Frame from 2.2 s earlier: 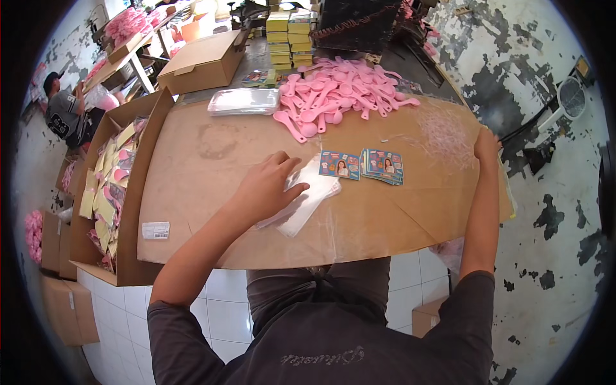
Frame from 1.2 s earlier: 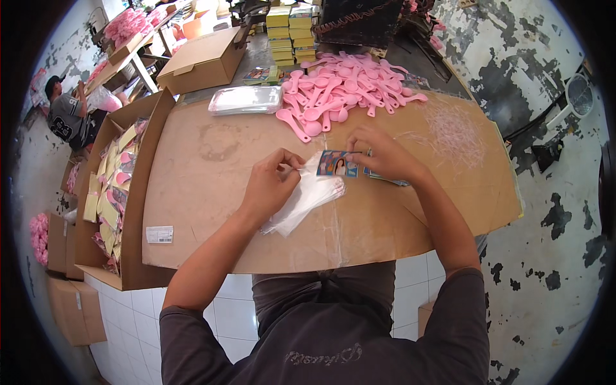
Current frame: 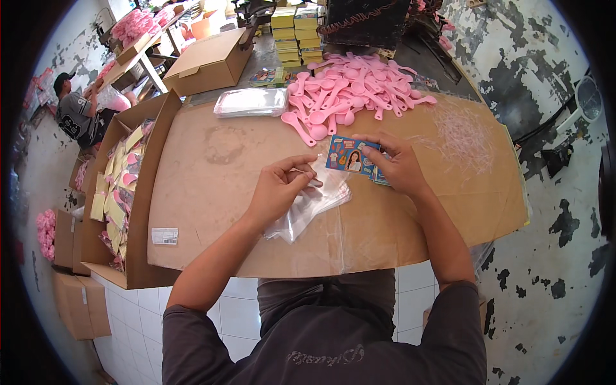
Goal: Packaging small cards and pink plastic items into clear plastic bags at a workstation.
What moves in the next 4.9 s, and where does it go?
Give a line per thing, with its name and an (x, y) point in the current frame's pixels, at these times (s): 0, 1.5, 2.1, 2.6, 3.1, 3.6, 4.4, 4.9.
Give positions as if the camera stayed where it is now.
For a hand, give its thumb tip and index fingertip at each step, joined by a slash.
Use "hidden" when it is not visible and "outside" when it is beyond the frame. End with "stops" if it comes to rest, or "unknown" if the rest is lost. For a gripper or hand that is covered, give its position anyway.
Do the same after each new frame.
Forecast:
blue picture card with yellow back: (352, 156) (341, 181) (325, 183) (318, 198) (313, 192) (312, 202) (314, 224) (320, 225)
clear plastic bag: (306, 196) (310, 209) (313, 201) (317, 201) (310, 200) (311, 205) (321, 210) (344, 168)
pink plastic scoop: hidden hidden hidden hidden (365, 111) (360, 148) (320, 212) (342, 168)
left hand: (311, 172)/(314, 159) (325, 180)/(327, 178) (324, 179)/(326, 172) (328, 185)/(331, 173) (316, 170)/(322, 164) (323, 178)/(328, 168) (329, 192)/(341, 187) (327, 200)/(333, 160)
right hand: (364, 152)/(355, 139) (346, 174)/(338, 155) (344, 178)/(340, 168) (380, 114)/(377, 101) (376, 121)/(363, 107) (383, 150)/(367, 138) (351, 178)/(335, 140) (358, 157)/(352, 151)

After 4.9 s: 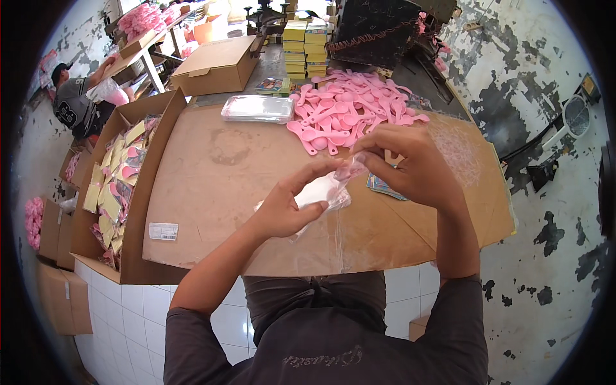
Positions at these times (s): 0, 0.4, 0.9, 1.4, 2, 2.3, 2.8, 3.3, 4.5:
blue picture card with yellow back: (330, 221) (340, 218) (327, 228) (334, 211) (338, 211) (337, 204) (336, 205) (334, 199) hidden
clear plastic bag: (348, 173) (341, 199) (329, 215) (333, 205) (338, 204) (336, 200) (336, 204) (334, 200) hidden
pink plastic scoop: (348, 172) (331, 202) (311, 235) hidden hidden hidden hidden hidden hidden
blue picture card with yellow back: (384, 184) (384, 184) (384, 184) (384, 184) (384, 184) (384, 184) (384, 184) (384, 184) (396, 177)
left hand: (332, 201)/(338, 165) (336, 189)/(341, 170) (338, 203)/(337, 173) (328, 182)/(332, 174) (326, 181)/(330, 182) (321, 179)/(326, 173) (315, 177)/(325, 174) (317, 178)/(322, 166) (309, 183)/(306, 174)
right hand: (365, 162)/(360, 157) (354, 159)/(351, 150) (349, 167)/(348, 158) (459, 149)/(456, 143) (349, 190)/(342, 175) (347, 177)/(342, 173) (354, 179)/(346, 177) (347, 192)/(339, 166) (395, 171)/(396, 159)

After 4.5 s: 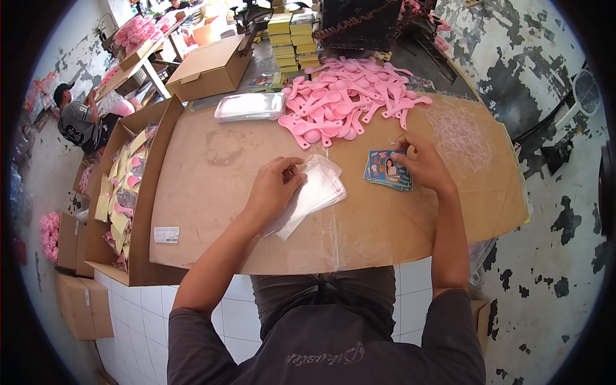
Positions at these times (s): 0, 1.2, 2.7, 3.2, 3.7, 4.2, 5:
blue picture card with yellow back: (390, 167) (349, 177) (341, 194) (320, 195) (322, 192) (321, 195) (315, 221)
clear plastic bag: (306, 194) (311, 222) (315, 224) (312, 209) (318, 205) (314, 209) (323, 211)
pink plastic scoop: hidden hidden hidden hidden (409, 109) (353, 163) (317, 211)
left hand: (303, 178)/(300, 169) (327, 191)/(328, 177) (332, 197)/(333, 171) (324, 186)/(322, 164) (325, 180)/(325, 171) (326, 182)/(328, 171) (328, 191)/(337, 179)
right hand: (394, 160)/(395, 146) (359, 170)/(353, 160) (346, 185)/(338, 172) (359, 165)/(354, 158) (409, 122)/(410, 115) (373, 154)/(363, 152) (345, 184)/(320, 160)

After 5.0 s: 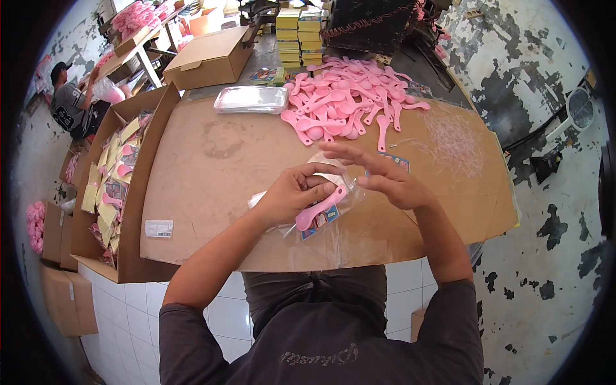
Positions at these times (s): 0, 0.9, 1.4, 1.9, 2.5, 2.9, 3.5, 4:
blue picture card with yellow back: (322, 218) (355, 199) (339, 215) (341, 223) (334, 221) (340, 223) (332, 198) (331, 185)
clear plastic bag: (325, 208) (354, 187) (340, 208) (341, 219) (334, 219) (341, 221) (331, 197) (330, 183)
pink plastic scoop: (320, 208) (351, 179) (340, 186) (328, 246) (320, 244) (322, 242) (330, 225) (334, 210)
left hand: (332, 189)/(339, 177) (339, 183)/(347, 161) (335, 181)/(337, 168) (341, 189)/(344, 172) (335, 190)/(336, 174) (343, 187)/(345, 174) (323, 169)/(322, 149) (313, 161)/(308, 136)
right hand: (354, 182)/(328, 157) (355, 161)/(353, 155) (346, 176)/(348, 165) (362, 177)/(366, 169) (385, 154)/(389, 146) (358, 177)/(361, 168) (466, 141)/(475, 123) (335, 180)/(327, 161)

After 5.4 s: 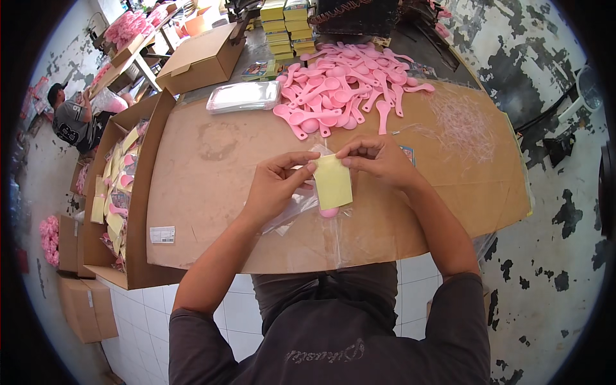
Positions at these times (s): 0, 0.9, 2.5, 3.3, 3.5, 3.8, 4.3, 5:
clear plastic bag: (332, 186) (108, 173) hidden hidden hidden hidden hidden hidden
pink plastic scoop: (329, 210) (97, 175) hidden hidden hidden hidden hidden hidden
blue picture card with yellow back: (407, 155) (392, 159) (346, 149) (304, 191) (307, 189) (305, 185) (307, 199) (318, 212)
clear plastic bag: hidden (296, 190) (304, 198) (303, 197) (306, 194) (304, 193) (304, 204) (320, 204)
pink plastic scoop: (383, 116) (383, 116) (383, 116) (383, 116) (383, 116) (364, 118) (336, 175) (317, 206)
left hand: (311, 164)/(316, 157) (165, 165)/(188, 137) (315, 174)/(316, 155) (308, 171)/(309, 151) (307, 164)/(309, 149) (306, 162)/(308, 147) (316, 177)/(318, 163) (316, 181)/(328, 164)
right hand: (345, 161)/(338, 157) (396, 151)/(398, 136) (349, 142)/(340, 132) (343, 158)/(340, 151) (386, 118)/(394, 118) (376, 121)/(377, 119) (345, 171)/(335, 160) (342, 178)/(336, 172)

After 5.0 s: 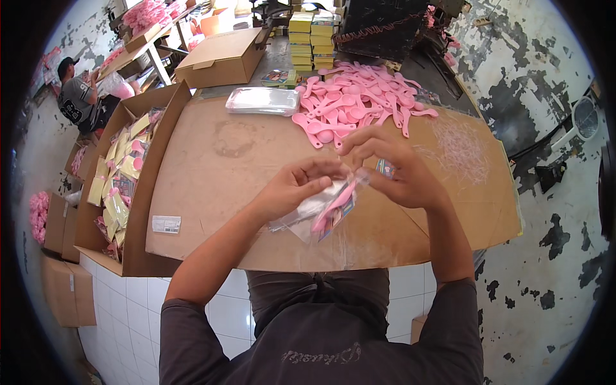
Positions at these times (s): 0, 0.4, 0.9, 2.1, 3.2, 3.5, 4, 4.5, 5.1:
blue picture card with yellow back: (334, 214) (353, 197) (352, 208) (326, 205) (338, 201) (339, 200) (336, 203) (336, 199) (194, 140)
clear plastic bag: (335, 207) (357, 187) (354, 197) (326, 201) (338, 200) (340, 200) (337, 203) (336, 200) (200, 141)
pink plastic scoop: (332, 208) (367, 182) (363, 187) hidden (344, 223) (347, 221) (343, 228) (342, 226) (225, 144)
left hand: (329, 186)/(340, 172) (348, 198)/(355, 160) (356, 175)/(362, 157) (331, 160)/(330, 159) (326, 178)/(329, 171) (319, 180)/(326, 172) (322, 177)/(326, 173) (323, 172)/(324, 164) (189, 158)/(200, 149)
right hand: (360, 183)/(356, 177) (374, 162)/(371, 155) (371, 156)/(368, 145) (459, 143)/(462, 127) (354, 177)/(348, 170) (359, 178)/(352, 171) (356, 181)/(350, 177) (353, 188)/(344, 167) (376, 166)/(375, 154)

